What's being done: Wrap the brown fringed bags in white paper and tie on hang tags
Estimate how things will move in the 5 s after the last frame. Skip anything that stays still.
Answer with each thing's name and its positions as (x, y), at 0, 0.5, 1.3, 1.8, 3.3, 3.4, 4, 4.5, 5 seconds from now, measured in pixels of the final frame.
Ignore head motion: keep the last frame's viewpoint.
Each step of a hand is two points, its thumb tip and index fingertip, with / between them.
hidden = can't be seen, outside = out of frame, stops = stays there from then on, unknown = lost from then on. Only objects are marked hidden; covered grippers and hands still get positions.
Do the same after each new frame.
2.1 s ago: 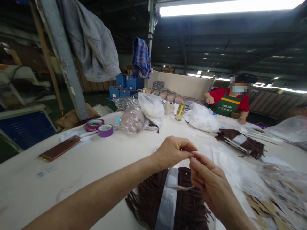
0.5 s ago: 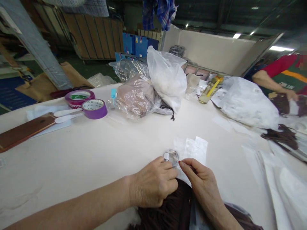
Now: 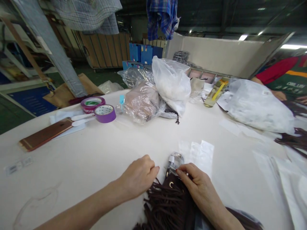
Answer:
brown fringed bag: (185, 210) (185, 211) (180, 224) (177, 226) outside outside outside outside outside
coiled strap in translucent wrap: (176, 161) (178, 165) (167, 172) (165, 172) (162, 173) (162, 173) (160, 176) (154, 181) (154, 181)
left hand: (158, 170)/(154, 183) (173, 174)/(169, 173) (165, 185)/(161, 187) (163, 186)/(156, 186) (160, 189)/(156, 187) (160, 189)/(156, 188) (157, 193)/(155, 192) (149, 208)/(149, 219) (145, 214)/(151, 215)
right hand: (179, 170)/(177, 176) (179, 171)/(175, 176) (174, 194)/(180, 206) (170, 196)/(174, 206) (163, 193)/(167, 203) (163, 193)/(167, 202) (159, 196)/(164, 202) (157, 201)/(161, 209) (161, 203)/(146, 204)

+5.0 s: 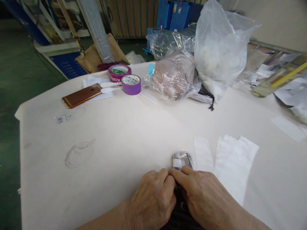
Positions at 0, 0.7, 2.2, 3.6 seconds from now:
brown fringed bag: (182, 217) (177, 220) outside outside
left hand: (168, 189)/(174, 192) (161, 169)/(163, 177) (171, 177)/(167, 177) (153, 228)/(154, 212)
right hand: (186, 185)/(169, 181) (177, 177)/(174, 184) (207, 181)/(197, 171) outside/(167, 225)

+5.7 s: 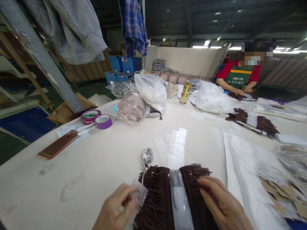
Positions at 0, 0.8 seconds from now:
brown fringed bag: (177, 197) (177, 180)
left hand: (137, 197)/(141, 194) (149, 155)/(146, 153)
right hand: (203, 190)/(197, 182) (157, 177)/(161, 173)

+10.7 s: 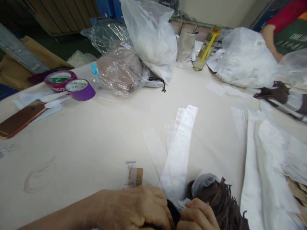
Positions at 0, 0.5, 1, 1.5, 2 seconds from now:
brown fringed bag: (206, 212) (191, 216) (194, 217) (179, 224) outside

